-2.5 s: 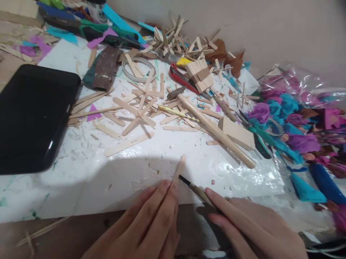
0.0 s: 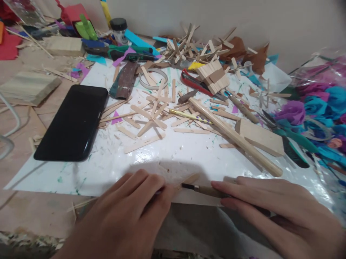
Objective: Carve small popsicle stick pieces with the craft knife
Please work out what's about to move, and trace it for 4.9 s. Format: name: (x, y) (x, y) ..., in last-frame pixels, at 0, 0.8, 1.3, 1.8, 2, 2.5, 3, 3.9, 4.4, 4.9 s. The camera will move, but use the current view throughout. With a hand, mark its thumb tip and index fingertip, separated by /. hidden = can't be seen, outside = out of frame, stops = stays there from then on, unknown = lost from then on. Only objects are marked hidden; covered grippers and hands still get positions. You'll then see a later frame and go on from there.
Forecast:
wooden-handled craft knife: (211, 191) (205, 190) (205, 188) (201, 187) (201, 187) (202, 187) (202, 189) (228, 189) (237, 191) (252, 194)
left hand: (160, 200)/(174, 193) (162, 200)/(171, 206) (152, 203)/(169, 195) unknown
right hand: (230, 195)/(212, 190) (229, 190)/(199, 179) (227, 190)/(202, 179) (225, 192)/(200, 176) (224, 191)/(199, 177) (222, 192)/(199, 175) (222, 192)/(198, 179) (235, 194)/(218, 178) unknown

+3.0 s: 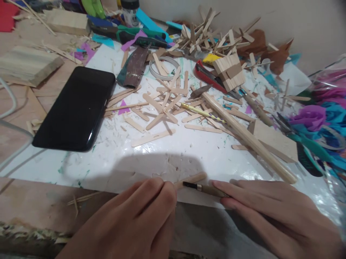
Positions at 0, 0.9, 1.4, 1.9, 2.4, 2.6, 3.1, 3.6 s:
wooden-handled craft knife: (213, 191) (239, 192) (254, 196) (281, 204) (262, 176) (260, 174) (256, 182) (245, 180)
left hand: (168, 213)/(175, 201) (163, 207)/(179, 194) unknown
right hand: (234, 195)/(211, 181) (245, 197)/(229, 180) unknown

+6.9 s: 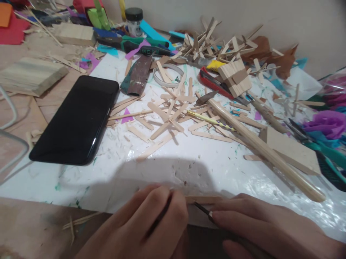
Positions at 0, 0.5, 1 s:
left hand: (177, 219)/(181, 209) (178, 220)/(183, 212) (184, 231)/(186, 207)

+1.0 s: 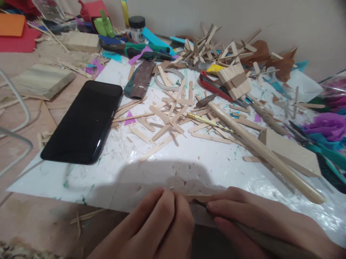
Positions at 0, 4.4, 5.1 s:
wooden-handled craft knife: hidden (251, 233) (287, 222)
popsicle stick: (196, 198) (192, 192) (201, 203)
left hand: (183, 227)/(186, 206) (175, 221)/(183, 212) (159, 215)/(187, 208)

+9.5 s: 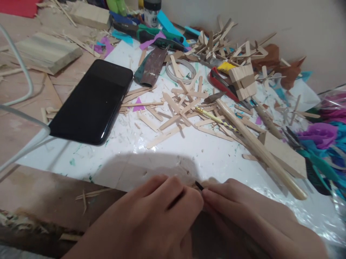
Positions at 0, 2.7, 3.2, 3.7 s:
popsicle stick: (196, 186) hidden (204, 201) (199, 197)

